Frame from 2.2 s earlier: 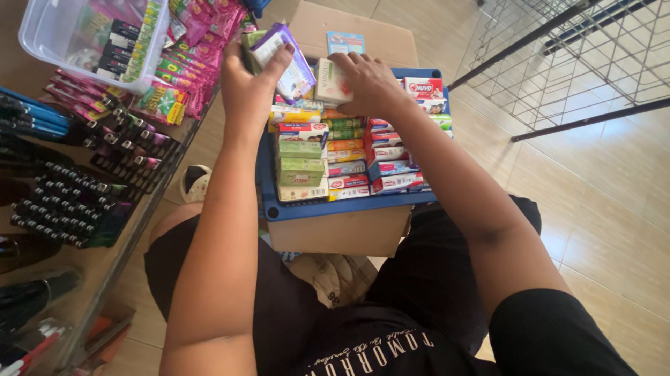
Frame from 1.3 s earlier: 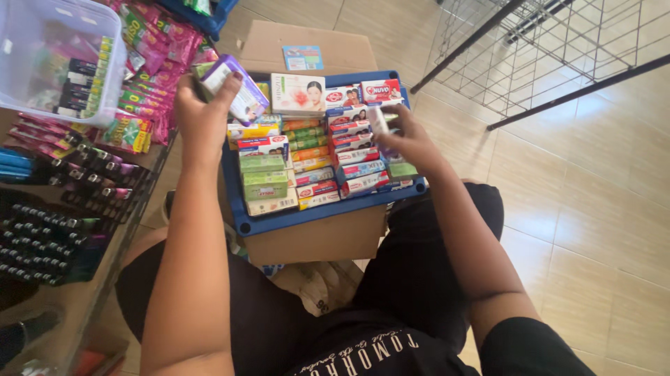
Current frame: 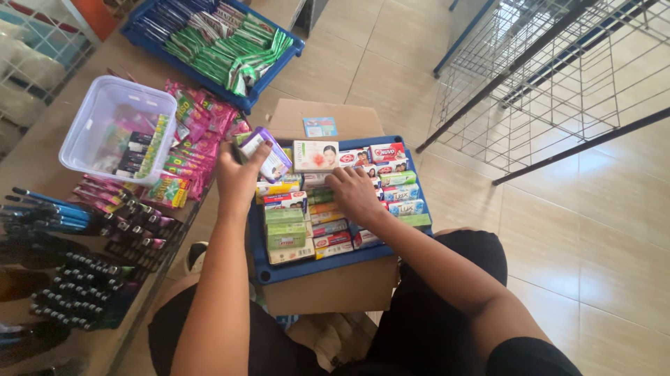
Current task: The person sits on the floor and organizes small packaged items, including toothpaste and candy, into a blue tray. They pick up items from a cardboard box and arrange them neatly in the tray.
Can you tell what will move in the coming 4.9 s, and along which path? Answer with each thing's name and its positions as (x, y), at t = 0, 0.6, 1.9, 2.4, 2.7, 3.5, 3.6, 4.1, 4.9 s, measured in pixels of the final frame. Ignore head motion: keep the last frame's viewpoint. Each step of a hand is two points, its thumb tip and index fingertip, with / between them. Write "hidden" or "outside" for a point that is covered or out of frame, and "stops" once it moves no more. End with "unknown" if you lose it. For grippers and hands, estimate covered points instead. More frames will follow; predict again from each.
purple and white soap box: (266, 155) (295, 166) (306, 178) (320, 182) (324, 188) (325, 189) (325, 191) (336, 191) (352, 169)
purple and white soap box: (319, 181) (334, 180) (350, 182) hidden hidden hidden hidden hidden (326, 181)
green soap box: (242, 146) (271, 160) (283, 171) (296, 176) (301, 182) (302, 181) (301, 183) (313, 183) (278, 173)
left hand: (267, 147)/(251, 144) (300, 160)/(277, 156) (311, 174)/(287, 168) (326, 181)/(299, 168) (330, 186)/(307, 169) (332, 187)/(311, 175) (331, 187)/(310, 175) (324, 180)/(320, 176) (272, 161)/(273, 161)
right hand: (334, 194)/(327, 184) (348, 198)/(348, 181) (347, 201)/(344, 187) (346, 204)/(344, 179) (340, 212)/(342, 172) (338, 215)/(338, 178) (337, 220)/(338, 180) (345, 202)/(337, 189) (365, 182)/(353, 161)

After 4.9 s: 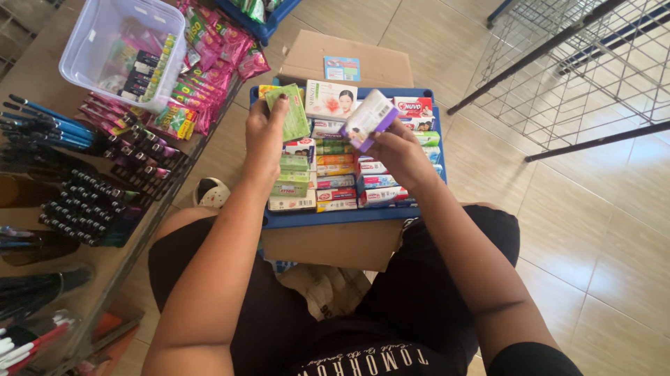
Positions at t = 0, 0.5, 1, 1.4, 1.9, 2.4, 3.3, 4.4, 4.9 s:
purple and white soap box: (370, 119) (401, 114) (362, 128) (329, 136) (330, 144) (329, 144) (335, 137) stops
green soap box: (288, 113) (275, 108) (282, 110) (284, 111) (290, 113) (297, 118) (345, 153) (336, 152) (337, 153)
left hand: (282, 98)/(284, 98) (267, 94)/(271, 93) (275, 97)/(279, 96) (278, 99)/(282, 97) (283, 101)/(287, 97) (292, 105)/(295, 103) (332, 146)/(324, 126) (303, 131)/(279, 102) (291, 118)/(264, 89)
right hand: (382, 135)/(372, 110) (430, 96)/(389, 96) (361, 137)/(367, 108) (336, 147)/(327, 128) (342, 145)/(332, 133) (343, 148)/(330, 134) (359, 159)/(355, 135) (345, 164)/(347, 146) (325, 176)/(327, 154)

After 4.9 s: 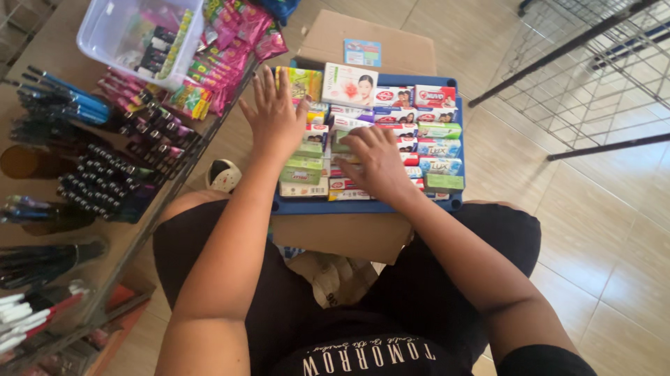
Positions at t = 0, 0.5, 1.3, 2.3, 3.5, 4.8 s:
stack of green soap boxes: (304, 164) (302, 169) (350, 165) stops
right hand: (339, 164)/(342, 142) (308, 190)/(306, 150) (360, 186)/(355, 150) (354, 161)/(377, 118) (425, 131)/(441, 105) (402, 128)/(415, 101)

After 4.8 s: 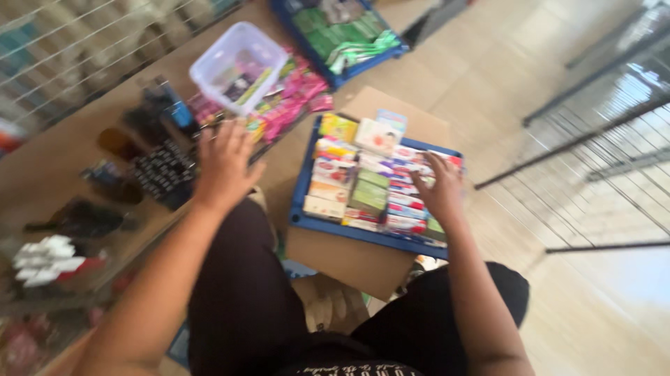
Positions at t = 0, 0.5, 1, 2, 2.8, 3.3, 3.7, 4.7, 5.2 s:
white Shinzui soap box with a woman's face: (378, 137) (378, 137) (378, 137) (378, 137) (378, 137) (378, 137) (378, 137) (382, 129) (529, 135)
blue tray of soap boxes: (379, 188) (379, 188) (379, 188) (379, 188) (375, 186) (374, 173) (368, 182) (385, 169) (385, 169)
left hand: (262, 164)/(250, 131) (276, 170)/(264, 128) (331, 190)/(311, 150) (343, 199)/(330, 159) (337, 159)/(304, 157) (344, 154)/(312, 117) (336, 171)/(311, 146) (378, 145)/(385, 132) (499, 157)/(522, 126)
right hand: (412, 174)/(426, 155) (426, 176)/(443, 152) (422, 192)/(438, 165) (401, 205)/(415, 177) (441, 187)/(461, 191) (438, 193)/(470, 187) (436, 208)/(471, 194) (434, 183)/(470, 157) (539, 158)/(557, 130)

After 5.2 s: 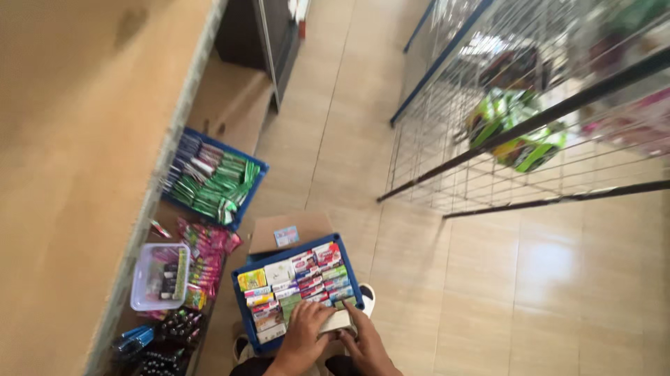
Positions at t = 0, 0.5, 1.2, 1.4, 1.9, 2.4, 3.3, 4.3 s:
white Shinzui soap box with a woman's face: (333, 320) (334, 330) (297, 367) (351, 356) (451, 323) (438, 335) (305, 372) (497, 320)
left hand: (325, 336)/(330, 311) (335, 355)/(322, 308) outside/(292, 343) outside/(345, 330) (451, 344)/(434, 295) (445, 352)/(412, 311) outside/(284, 345) (482, 345)/(472, 291)
right hand: (340, 335)/(347, 302) (351, 309)/(346, 288) outside/(314, 333) (361, 371)/(363, 323) (463, 341)/(455, 294) (453, 345)/(428, 306) outside/(316, 341) (499, 344)/(510, 294)

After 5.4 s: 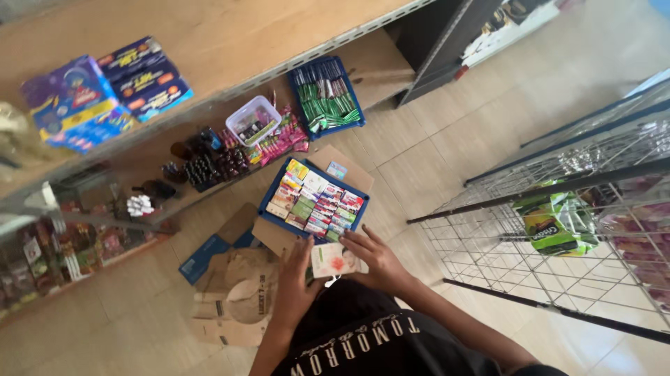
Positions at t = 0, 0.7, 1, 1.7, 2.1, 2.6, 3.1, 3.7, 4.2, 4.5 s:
white Shinzui soap box with a woman's face: (337, 260) (373, 309) (426, 258) (386, 226) (364, 207) (350, 162) (381, 120) (412, 90) (402, 92) (369, 154)
left hand: (332, 276)/(311, 237) (370, 327)/(346, 292) (423, 276)/(400, 244) (393, 257)/(359, 252) (366, 241)/(335, 235) (362, 181)/(326, 174) (391, 136)/(359, 135) (417, 107)/(392, 96) (416, 96)/(395, 107) (383, 149)/(372, 167)
right hand: (348, 275)/(343, 237) (386, 325)/(375, 287) (436, 273)/(425, 240) (399, 240)/(391, 212) (376, 220)/(374, 195) (364, 169)/(346, 150) (394, 120)/(370, 113) (426, 90)/(403, 79) (431, 63)/(410, 55) (435, 92)/(413, 89)

